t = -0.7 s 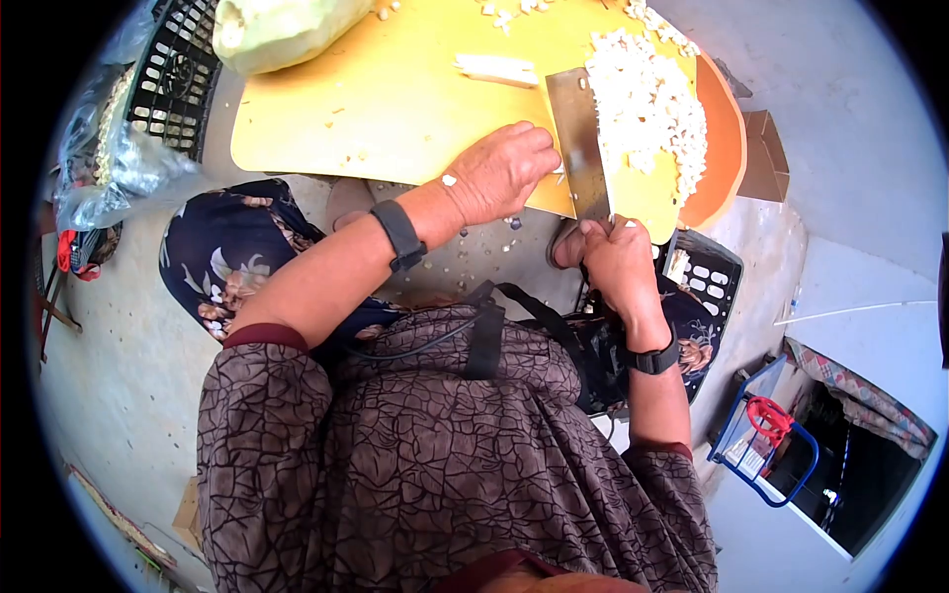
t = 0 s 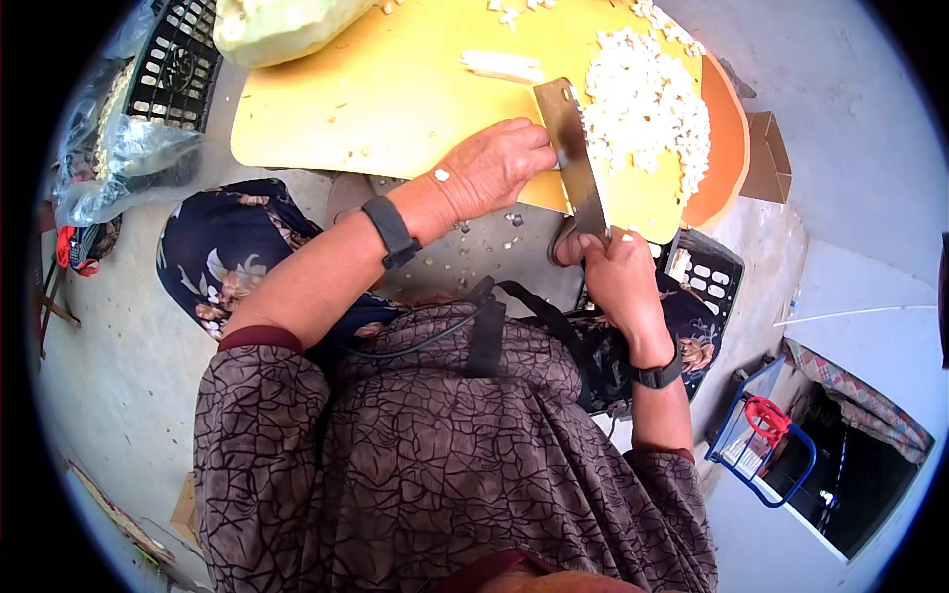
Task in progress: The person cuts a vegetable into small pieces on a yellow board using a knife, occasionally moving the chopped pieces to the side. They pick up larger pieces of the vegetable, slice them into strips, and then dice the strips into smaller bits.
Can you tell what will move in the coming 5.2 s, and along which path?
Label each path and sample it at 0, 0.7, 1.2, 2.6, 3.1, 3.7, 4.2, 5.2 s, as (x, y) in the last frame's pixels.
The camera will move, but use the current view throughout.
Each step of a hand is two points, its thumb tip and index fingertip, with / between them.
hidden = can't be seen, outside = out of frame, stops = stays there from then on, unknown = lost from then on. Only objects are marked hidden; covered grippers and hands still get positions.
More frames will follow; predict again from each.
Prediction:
steel cleaver: (571, 153) (572, 158) (599, 136) (584, 164) (582, 159) (573, 163) (571, 168) (563, 156)
bunch of white vegetable strips: (503, 65) (503, 65) (503, 65) (500, 72) (509, 122) (508, 124) (504, 126) (510, 132)
left hand: (529, 166)/(538, 165) (529, 163)/(534, 162) (529, 147)/(542, 142) (495, 89)/(509, 63) (496, 146)/(515, 112) (505, 150)/(515, 112) (495, 152)/(504, 117) (510, 158)/(507, 124)
right hand: (582, 240)/(591, 250) (582, 251)/(586, 266) (595, 221)/(596, 234) (589, 239)/(598, 248) (585, 242)/(590, 253) stops

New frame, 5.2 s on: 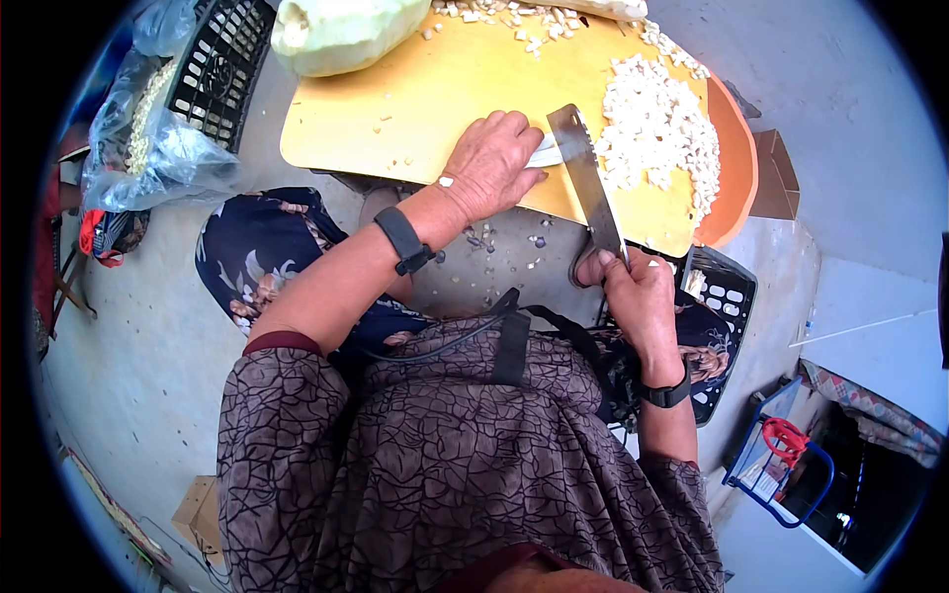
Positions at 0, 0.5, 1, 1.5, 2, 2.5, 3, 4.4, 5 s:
steel cleaver: (584, 173) (579, 165) (588, 149) (566, 154) (584, 141) (557, 145) (574, 144) (539, 136) (542, 142)
bunch of white vegetable strips: (537, 151) (539, 152) (537, 152) (535, 154) (534, 154) (533, 156) (538, 155) (530, 162) (520, 164)
left hand: (537, 175)/(534, 144) (534, 172)/(535, 145) (529, 175)/(527, 144) (527, 171)/(531, 147) (523, 179)/(521, 147) (523, 173)/(524, 150) (526, 178)/(526, 149) (519, 175)/(520, 150) (511, 178)/(510, 154)
right hand: (601, 254)/(608, 273) (597, 246)/(605, 259) (603, 234)/(609, 245) (590, 234)/(600, 250) (600, 225)/(607, 242) (579, 223)/(589, 239) (594, 230)/(603, 246) (563, 212)/(575, 227) (566, 226)/(575, 244)

